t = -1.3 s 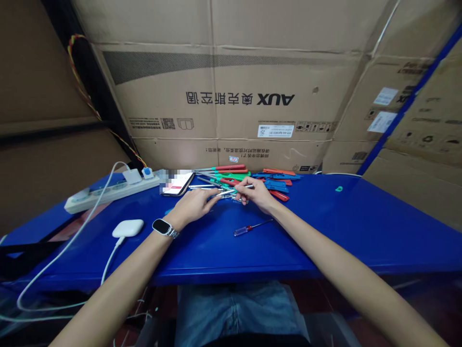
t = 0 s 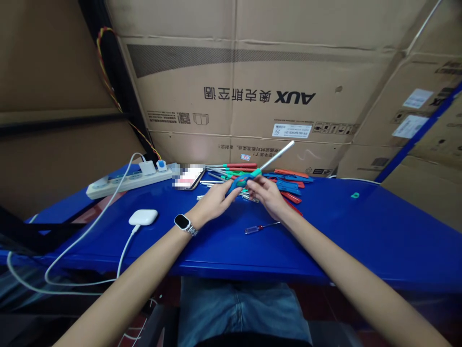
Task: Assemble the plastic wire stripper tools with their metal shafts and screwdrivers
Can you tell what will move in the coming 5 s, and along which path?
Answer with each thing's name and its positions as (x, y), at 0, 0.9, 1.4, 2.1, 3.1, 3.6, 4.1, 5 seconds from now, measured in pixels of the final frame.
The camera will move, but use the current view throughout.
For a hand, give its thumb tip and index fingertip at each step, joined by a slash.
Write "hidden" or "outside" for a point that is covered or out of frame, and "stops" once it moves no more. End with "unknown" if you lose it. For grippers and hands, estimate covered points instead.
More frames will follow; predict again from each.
blue plastic tool with green collar and metal shaft: (251, 176) (245, 178) (227, 211) stops
small screwdriver with translucent purple-red handle: (258, 227) (258, 227) (258, 227) (256, 226) (237, 180) (244, 180) (258, 175) (260, 174)
left hand: (241, 189)/(238, 195) (216, 170)/(223, 194) (233, 187)/(223, 201) (235, 192)/(226, 203) (230, 192)/(232, 190) (224, 189)/(227, 189) (241, 198)/(238, 197) (244, 194)/(240, 198)
right hand: (247, 183)/(247, 184) (248, 182)/(248, 185) (243, 215)/(235, 204) (252, 232)/(253, 228) (232, 180)/(232, 182) (238, 178)/(239, 180) (253, 172)/(253, 176) (254, 169)/(257, 174)

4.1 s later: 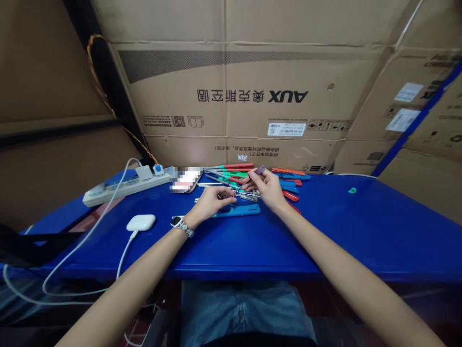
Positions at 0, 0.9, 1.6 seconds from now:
left hand: (239, 199)/(235, 198) (241, 195)/(238, 199) (245, 215)/(245, 207)
right hand: (249, 172)/(249, 176) (250, 170)/(253, 174) (244, 177)/(257, 183)

